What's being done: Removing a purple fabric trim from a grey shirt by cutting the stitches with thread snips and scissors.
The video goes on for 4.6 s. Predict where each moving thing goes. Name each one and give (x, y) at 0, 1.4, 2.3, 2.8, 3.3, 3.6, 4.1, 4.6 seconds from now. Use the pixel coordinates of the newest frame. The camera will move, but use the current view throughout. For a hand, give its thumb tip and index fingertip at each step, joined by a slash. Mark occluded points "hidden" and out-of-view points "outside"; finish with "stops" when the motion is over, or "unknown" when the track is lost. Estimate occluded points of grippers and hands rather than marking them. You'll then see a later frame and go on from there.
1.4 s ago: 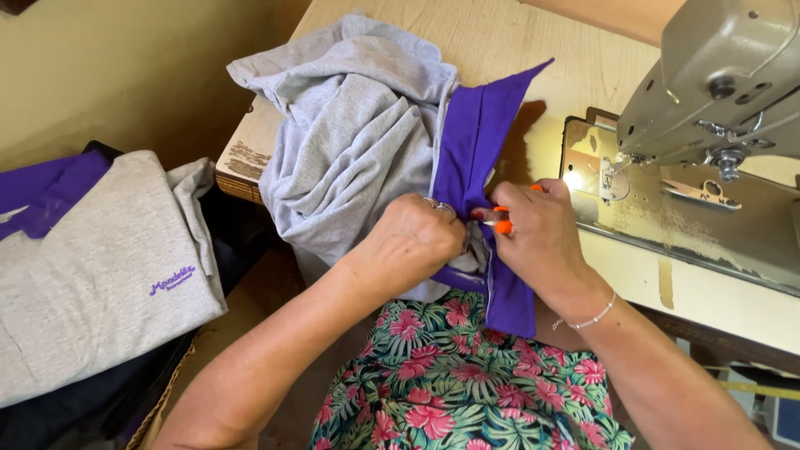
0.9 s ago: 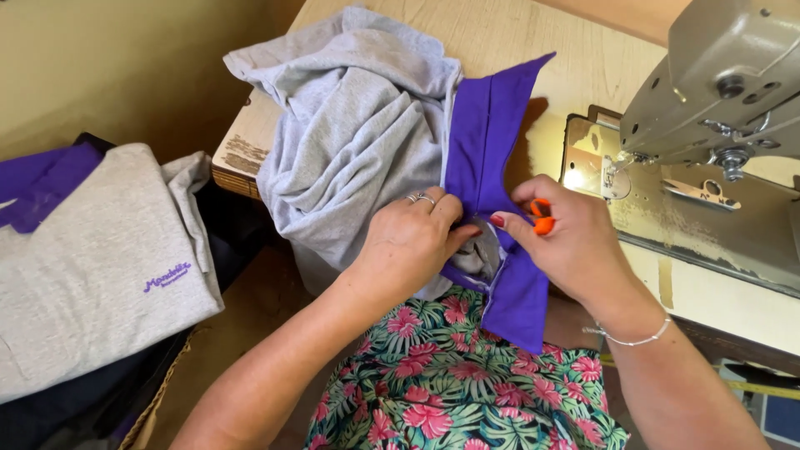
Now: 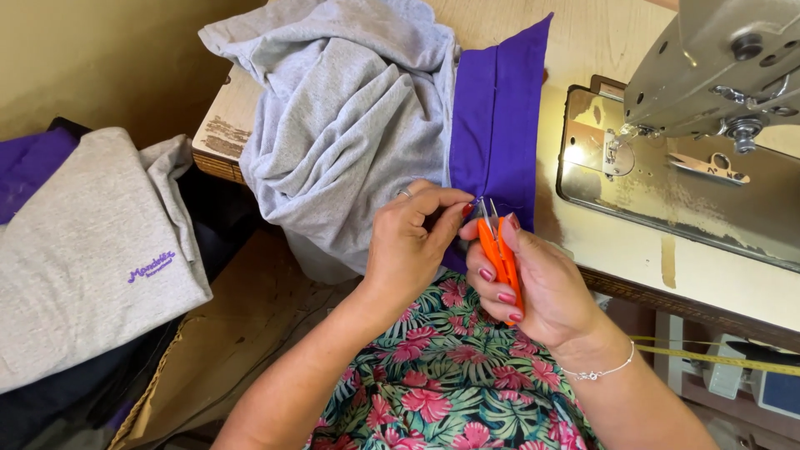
orange thread snips: (498, 252) (540, 244) (577, 201) (533, 225) (534, 235) (533, 237) (526, 239) (549, 244)
left hand: (461, 206)/(471, 199) (453, 205)/(466, 196) (468, 202)/(473, 205) (470, 209)/(479, 211) (475, 216)/(481, 210) (480, 227)/(483, 211) (466, 226)/(476, 215) (472, 230)/(479, 220)
right hand: (507, 217)/(464, 233) (498, 255)/(504, 221) (530, 176)/(568, 174) (516, 210)/(517, 208) (505, 222)/(507, 225) (504, 228)/(505, 228) (497, 233)/(498, 233) (507, 219)/(522, 209)

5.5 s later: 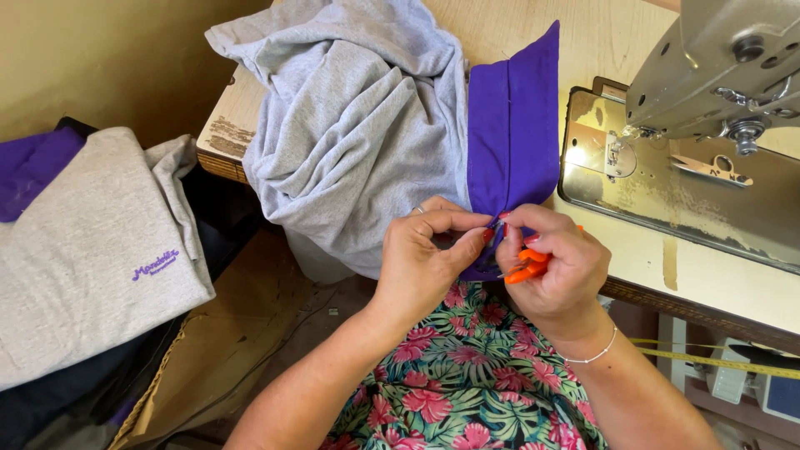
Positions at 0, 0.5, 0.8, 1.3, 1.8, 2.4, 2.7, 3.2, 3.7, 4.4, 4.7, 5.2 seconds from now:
grey shirt with purple trim: (381, 129) (381, 129) (384, 132) (381, 145) (383, 149) (394, 161) (416, 190) (440, 191) (449, 160) (463, 180) (480, 173) (468, 171)
orange thread snips: (529, 265) (602, 271) (562, 223) (563, 221) (569, 223) (550, 85) (601, 172) (631, 243) (644, 197) (566, 318) (668, 349) (597, 359)
left hand: (485, 232)/(490, 217) (483, 230)/(488, 223) (484, 226)/(487, 216) (490, 150)/(499, 167) (495, 215)/(460, 136) (477, 276)/(485, 222) (519, 289)/(504, 270) (586, 239)/(600, 200) (584, 201)/(584, 151) (420, 118)/(346, 61) (401, 42)/(374, 7) (496, 87)/(522, 18)
right hand: (506, 217)/(530, 237) (564, 237)/(612, 236) (507, 225)/(523, 214) (514, 224)/(529, 187) (530, 226)/(571, 181) (504, 109)/(522, 42) (579, 172)/(601, 106) (627, 251)/(633, 200) (624, 196)/(630, 156) (532, 311)/(540, 292) (635, 341)/(603, 317) (560, 353)/(553, 335)

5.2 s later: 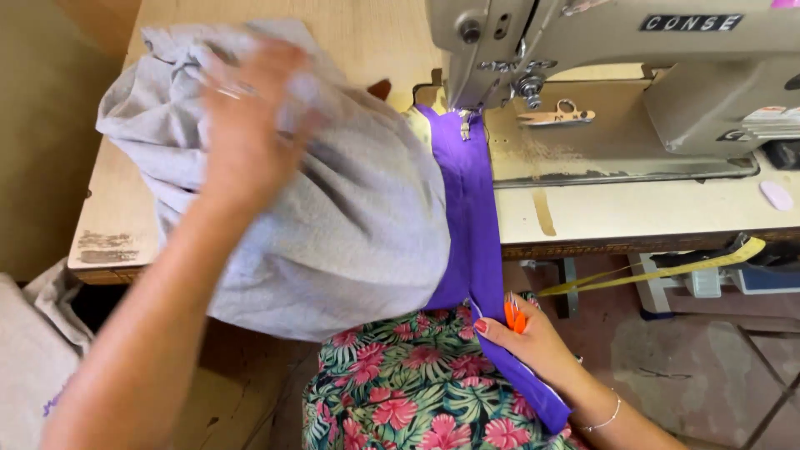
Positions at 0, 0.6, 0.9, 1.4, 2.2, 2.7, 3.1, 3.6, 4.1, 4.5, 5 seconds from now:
grey shirt with purple trim: (325, 194) (309, 212) (316, 224) (314, 232) stops
orange thread snips: (515, 315) (541, 336) (554, 344) (547, 357) (535, 375) (531, 365) (502, 294) (498, 307) (491, 303) (497, 305) (495, 309)
left hand: (315, 116)/(301, 55) (470, 353)/(479, 326) (424, 290)/(422, 297) (406, 320)/(396, 344) (460, 284)/(443, 300) (475, 296)/(451, 286) (458, 283)/(439, 279) (468, 292)/(448, 278) (488, 314)/(474, 305) (478, 299)/(470, 304) (478, 301)/(474, 301)
right hand: (479, 322)/(475, 308) (492, 347)/(504, 341) (509, 352)/(523, 350) (506, 362)/(524, 364) (490, 380)/(510, 383) (497, 378)/(519, 342) (496, 301)/(505, 270) (497, 315)/(500, 286) (490, 310)/(490, 281) stops

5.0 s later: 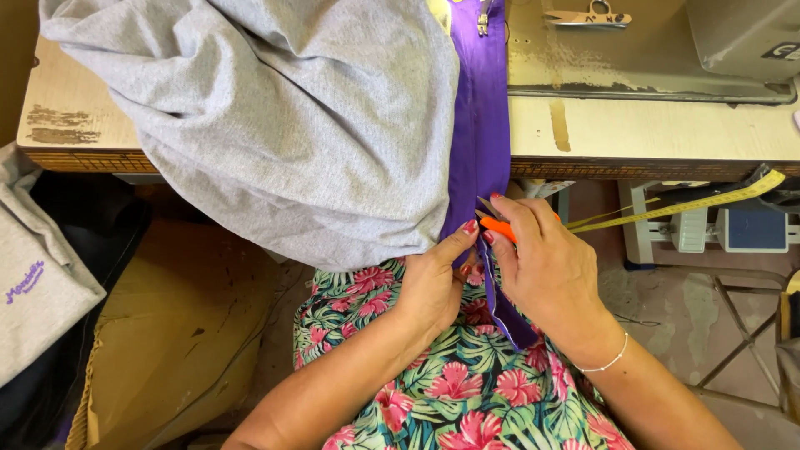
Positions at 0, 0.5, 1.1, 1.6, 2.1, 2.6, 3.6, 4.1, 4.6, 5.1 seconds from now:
grey shirt with purple trim: (298, 125) (298, 127) (299, 128) (296, 128) (299, 128) (305, 121) (334, 131) (330, 129) (326, 126) (297, 127)
orange thread snips: (498, 226) (497, 216) (496, 206) (497, 203) (513, 195) (536, 206) hidden hidden (667, 66) (667, 66)
scissors with red and black handles: hidden hidden hidden hidden hidden hidden outside outside outside (502, 230)
left hand: (479, 218)/(474, 221) (481, 227)/(469, 212) (477, 231)/(468, 215) (483, 240)/(475, 228) (482, 235)/(475, 247) (461, 208)/(438, 195) (465, 259)/(478, 250) unknown
right hand: (491, 231)/(495, 199) (491, 219)/(495, 189) (489, 211)/(490, 179) (489, 206)/(489, 179) (505, 204)/(499, 165) (500, 223)/(532, 182) outside unknown

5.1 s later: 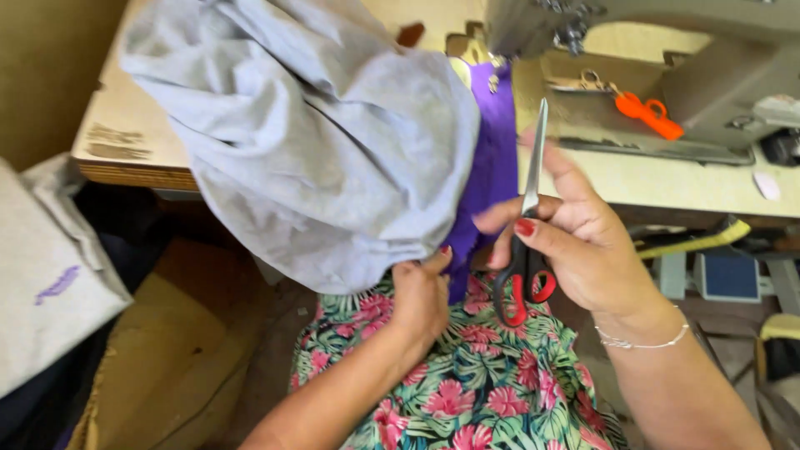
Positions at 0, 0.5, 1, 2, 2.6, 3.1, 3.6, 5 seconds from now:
scissors with red and black handles: (528, 231) (585, 326) (625, 296) (585, 275) (556, 264) (553, 264) (567, 287) (546, 261)
left hand: (455, 252)/(447, 244) (454, 232)/(425, 229) (457, 226)/(454, 213) (498, 214)/(486, 221) (497, 218)/(485, 225) (502, 215)/(493, 220) (496, 218)/(489, 224) (518, 206)/(501, 217)
right hand: (521, 227)/(528, 137) (571, 330)/(549, 331) (598, 286)/(558, 302) (573, 237)/(555, 255) (534, 236)/(531, 250) (528, 234)/(519, 234) (542, 264)/(541, 259) (507, 226)/(509, 233)

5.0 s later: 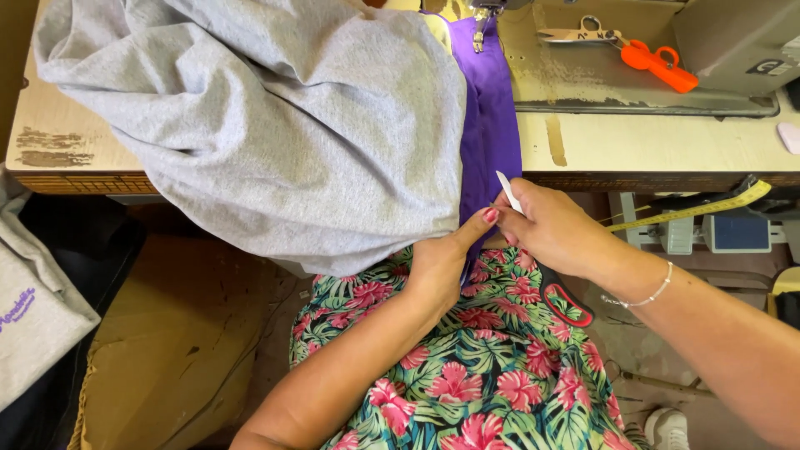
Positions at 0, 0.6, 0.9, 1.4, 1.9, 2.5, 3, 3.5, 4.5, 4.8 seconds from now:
scissors with red and black handles: (538, 250) (541, 254) (535, 255) (535, 235) (524, 243) (529, 258) (528, 255) (524, 251) (529, 236) (559, 250)
left hand: (504, 195)/(487, 205) (492, 196)/(465, 187) (486, 194)/(464, 194) (492, 190)/(464, 189) (485, 193)/(462, 185) (490, 201)/(478, 197) (488, 200)/(474, 202) (485, 196)/(475, 200) (476, 192)/(466, 196) (479, 196)/(473, 207)
right hand: (495, 214)/(497, 221) (492, 208)/(491, 219) (482, 206)/(488, 217) (480, 199)/(493, 212) (492, 212)/(489, 216) (500, 223)/(503, 237) (497, 216)/(497, 238) (490, 211)/(495, 235) (485, 208)/(500, 228) (495, 206)/(506, 200)

